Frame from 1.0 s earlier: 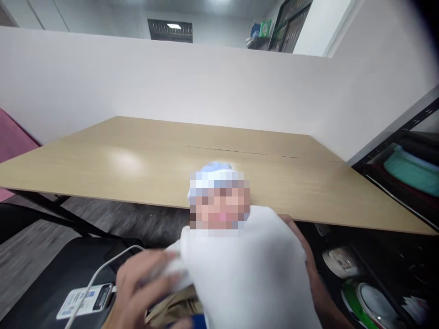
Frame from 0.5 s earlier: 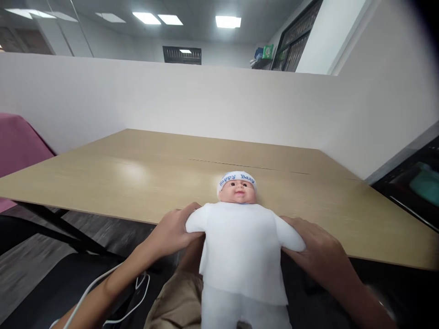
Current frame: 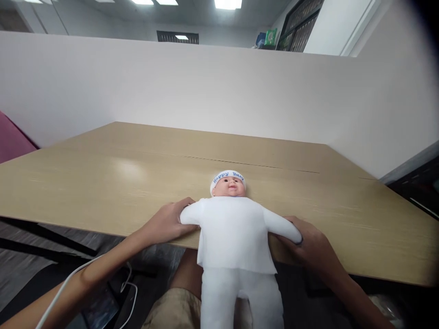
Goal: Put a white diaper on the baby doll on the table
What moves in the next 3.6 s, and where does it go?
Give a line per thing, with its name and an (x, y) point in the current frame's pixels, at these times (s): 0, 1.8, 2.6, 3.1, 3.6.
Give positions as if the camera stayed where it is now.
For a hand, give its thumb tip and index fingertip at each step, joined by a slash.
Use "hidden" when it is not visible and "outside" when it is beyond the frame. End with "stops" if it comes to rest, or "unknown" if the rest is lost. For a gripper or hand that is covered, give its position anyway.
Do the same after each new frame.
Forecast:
baby doll in white clothes: (237, 254) (230, 164) stops
left hand: (197, 224)/(198, 210) (199, 156)/(196, 148) (197, 157)/(194, 150) (189, 150)/(188, 153) (188, 150)/(188, 153)

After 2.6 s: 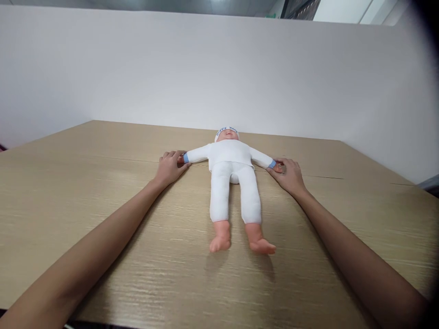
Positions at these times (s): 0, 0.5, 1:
left hand: (190, 164)/(186, 155) (178, 156)/(178, 158) (177, 156)/(178, 159)
right hand: (269, 169)/(273, 161) (283, 168)/(280, 166) (282, 169)/(278, 165)

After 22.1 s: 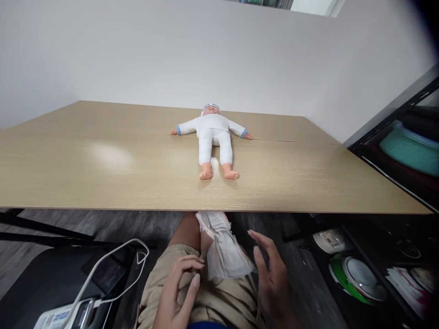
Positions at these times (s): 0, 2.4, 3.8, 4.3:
baby doll in white clothes: (213, 133) (213, 133) (211, 116) (210, 112)
white diaper: (221, 245) (211, 221) (212, 189) hidden
left hand: (195, 278)/(198, 272) (192, 237)/(193, 232) (226, 116)/(229, 108) (222, 110)/(225, 103)
right hand: (259, 255)/(254, 238) (201, 208)/(199, 187) (201, 164)/(199, 154) unknown

